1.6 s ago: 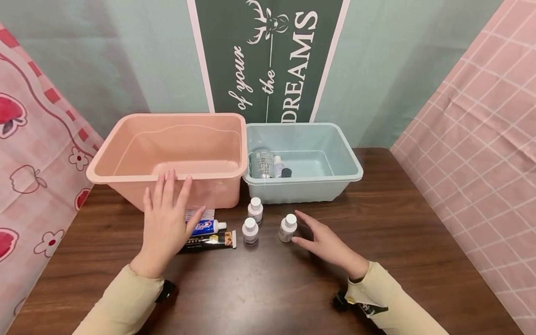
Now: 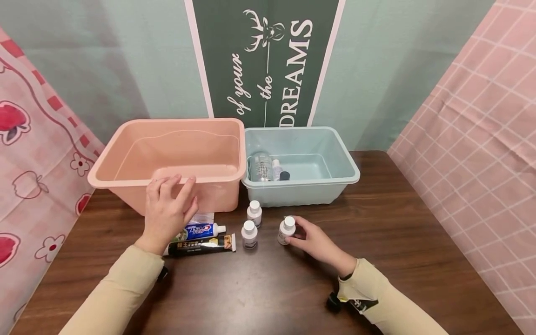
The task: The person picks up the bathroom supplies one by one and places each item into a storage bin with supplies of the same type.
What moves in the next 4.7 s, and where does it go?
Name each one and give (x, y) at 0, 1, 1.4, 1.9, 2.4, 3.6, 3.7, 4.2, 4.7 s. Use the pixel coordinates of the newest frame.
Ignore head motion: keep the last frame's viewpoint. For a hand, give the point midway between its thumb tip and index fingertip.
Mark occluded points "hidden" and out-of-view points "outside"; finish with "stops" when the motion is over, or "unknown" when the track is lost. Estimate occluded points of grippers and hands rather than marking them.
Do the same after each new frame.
small white plastic bottle: (286, 231) (286, 230) (285, 231) (287, 229) (288, 228) (291, 228) (290, 228) (294, 227) (298, 227)
right hand: (290, 231) (290, 232) (287, 230) (289, 229) (291, 229) (296, 227) (296, 227) (300, 227) (305, 227)

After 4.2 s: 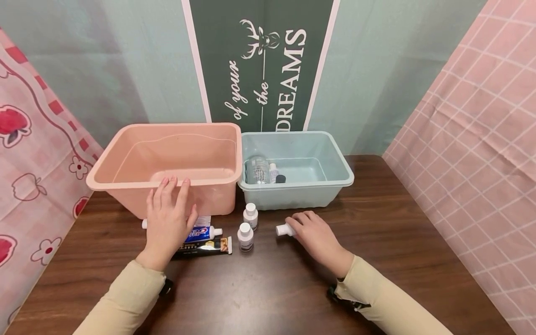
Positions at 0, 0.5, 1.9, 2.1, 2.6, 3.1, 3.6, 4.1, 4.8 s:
small white plastic bottle: (290, 229) (294, 229) (305, 228) (306, 228) (309, 227) (310, 228) (314, 227) (317, 226) (320, 221)
right hand: (296, 229) (300, 229) (312, 229) (313, 229) (317, 228) (318, 229) (322, 228) (326, 227) (330, 221)

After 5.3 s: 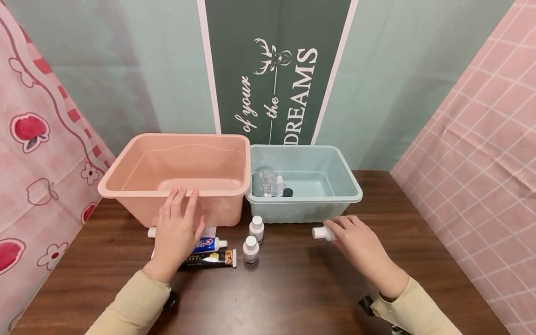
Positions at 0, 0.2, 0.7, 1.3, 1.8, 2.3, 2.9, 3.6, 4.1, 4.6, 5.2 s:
small white plastic bottle: (327, 233) (328, 231) (331, 228) (331, 222) (333, 221) (333, 217) (333, 213) (337, 206) (335, 204) (333, 202) (335, 199)
right hand: (337, 233) (339, 232) (341, 229) (342, 224) (343, 222) (343, 219) (345, 213) (348, 205) (346, 204) (343, 203) (345, 200)

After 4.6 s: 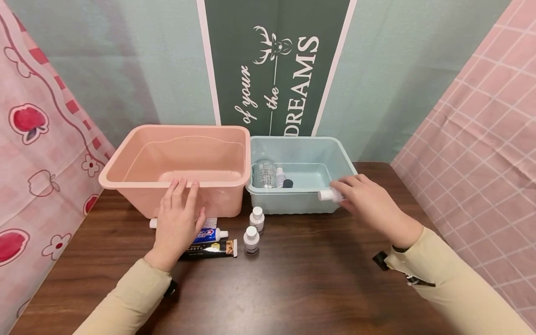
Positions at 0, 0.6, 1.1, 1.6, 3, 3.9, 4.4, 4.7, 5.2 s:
small white plastic bottle: (332, 195) (335, 191) (337, 185) (337, 180) (330, 170) (325, 166) (324, 163) stops
right hand: (343, 195) (345, 192) (347, 186) (348, 182) (338, 172) (334, 168) (333, 166) stops

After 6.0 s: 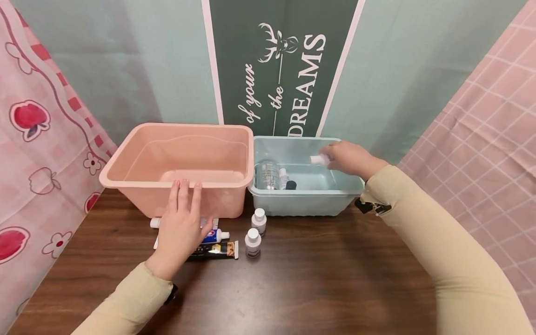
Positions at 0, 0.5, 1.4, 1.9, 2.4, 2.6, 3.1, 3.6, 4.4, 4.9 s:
small white plastic bottle: (322, 159) (321, 158) (319, 153) (318, 149) (316, 147) (314, 146) (314, 147) (313, 149) (299, 183) (299, 183)
right hand: (332, 161) (332, 159) (329, 156) (328, 150) (326, 149) (325, 149) (325, 150) (325, 154) (325, 153) (327, 148)

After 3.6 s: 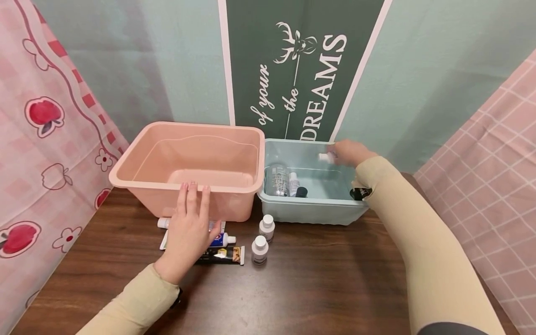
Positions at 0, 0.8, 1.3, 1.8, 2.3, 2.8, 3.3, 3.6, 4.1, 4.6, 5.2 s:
small white plastic bottle: (329, 157) (313, 193) stops
right hand: (340, 160) (340, 159) (342, 154) (346, 163) (348, 167) (349, 173) (348, 177) (348, 181) (348, 185) stops

